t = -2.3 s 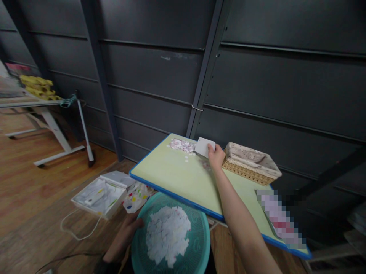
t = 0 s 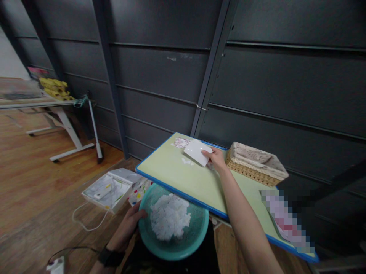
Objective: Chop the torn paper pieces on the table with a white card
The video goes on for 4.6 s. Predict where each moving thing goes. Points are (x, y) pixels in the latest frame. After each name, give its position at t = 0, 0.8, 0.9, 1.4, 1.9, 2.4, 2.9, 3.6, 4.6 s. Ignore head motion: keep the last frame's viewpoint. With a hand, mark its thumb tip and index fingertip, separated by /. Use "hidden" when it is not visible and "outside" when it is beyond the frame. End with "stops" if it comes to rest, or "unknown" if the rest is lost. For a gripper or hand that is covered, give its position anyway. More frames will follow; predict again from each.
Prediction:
white card: (197, 151) (190, 156) (188, 159) (173, 175) (174, 172) (200, 148) (197, 143) stops
teal plastic basket of paper scraps: (173, 220) (175, 221) (174, 220) (174, 217) (175, 217) (176, 218) (177, 218) (179, 224) (180, 226)
torn paper pieces: (182, 143) (186, 144) (187, 145) (181, 144) (181, 144) (181, 144) (181, 144) (173, 141) (176, 142)
right hand: (202, 152)/(206, 154) (194, 155)/(197, 157) (192, 158)/(196, 159) (180, 177)/(182, 175) (181, 173)/(182, 173) (209, 144)/(208, 146) (202, 143)/(203, 148) (201, 143)/(201, 146) (201, 143)/(201, 146)

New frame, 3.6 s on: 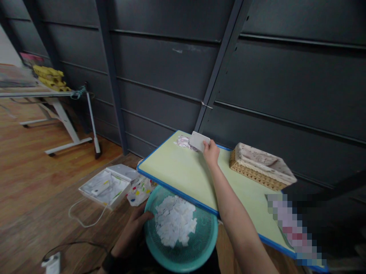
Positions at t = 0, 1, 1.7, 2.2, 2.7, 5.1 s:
white card: (199, 142) (199, 144) (200, 146) (198, 150) (198, 149) (203, 156)
right hand: (206, 142)/(204, 145) (206, 142)/(204, 145) (206, 143)/(206, 147) (205, 146)/(205, 149) (205, 146)/(204, 148) (207, 151)/(208, 152)

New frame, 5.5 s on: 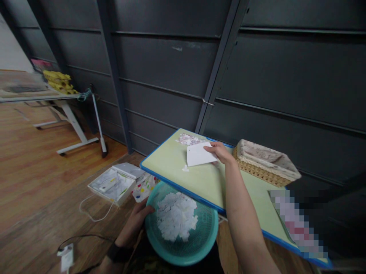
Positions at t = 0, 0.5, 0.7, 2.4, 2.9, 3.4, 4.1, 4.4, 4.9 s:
white card: (200, 154) (195, 158) (196, 157) (194, 147) (198, 152) (185, 167) (186, 162) (202, 142) (214, 142)
right hand: (204, 150)/(204, 150) (199, 153)/(199, 153) (200, 152)/(200, 152) (199, 144)/(199, 146) (204, 145)/(204, 147) (189, 158)/(190, 159) (188, 153)/(188, 154) (208, 138)/(209, 141) (223, 140)/(224, 141)

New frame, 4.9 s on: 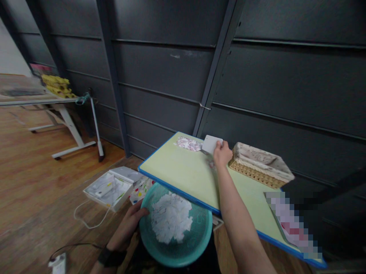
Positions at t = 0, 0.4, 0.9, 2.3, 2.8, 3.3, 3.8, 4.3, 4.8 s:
white card: (212, 145) (202, 145) (200, 144) (198, 146) (197, 147) (199, 146) (203, 148) (198, 150) (197, 148)
right hand: (220, 143)/(221, 143) (208, 144)/(209, 143) (205, 144)/(206, 143) (205, 144)/(205, 143) (205, 144)/(206, 144) (206, 144)/(207, 144) (211, 145)/(212, 145) (206, 144)/(207, 145) (204, 145)/(205, 144)

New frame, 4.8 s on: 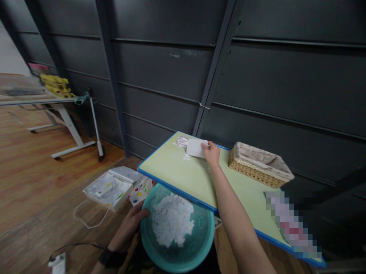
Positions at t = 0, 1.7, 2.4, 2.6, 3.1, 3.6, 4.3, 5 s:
white card: (196, 148) (194, 152) (187, 170) (185, 169) (199, 156) (181, 174) (204, 145) (194, 145)
right hand: (204, 144)/(204, 144) (202, 145)/(201, 149) (188, 162)/(192, 162) (188, 160)/(188, 160) (204, 150)/(205, 151) (184, 165)/(188, 165) (212, 142)/(213, 142) (199, 145)/(200, 143)

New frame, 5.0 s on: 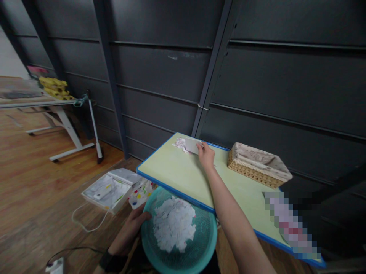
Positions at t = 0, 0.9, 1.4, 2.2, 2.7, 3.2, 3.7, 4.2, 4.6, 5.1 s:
white card: (193, 146) (192, 148) (194, 148) (193, 150) (197, 150) (192, 155) (194, 153) (195, 153) (192, 153) (190, 156)

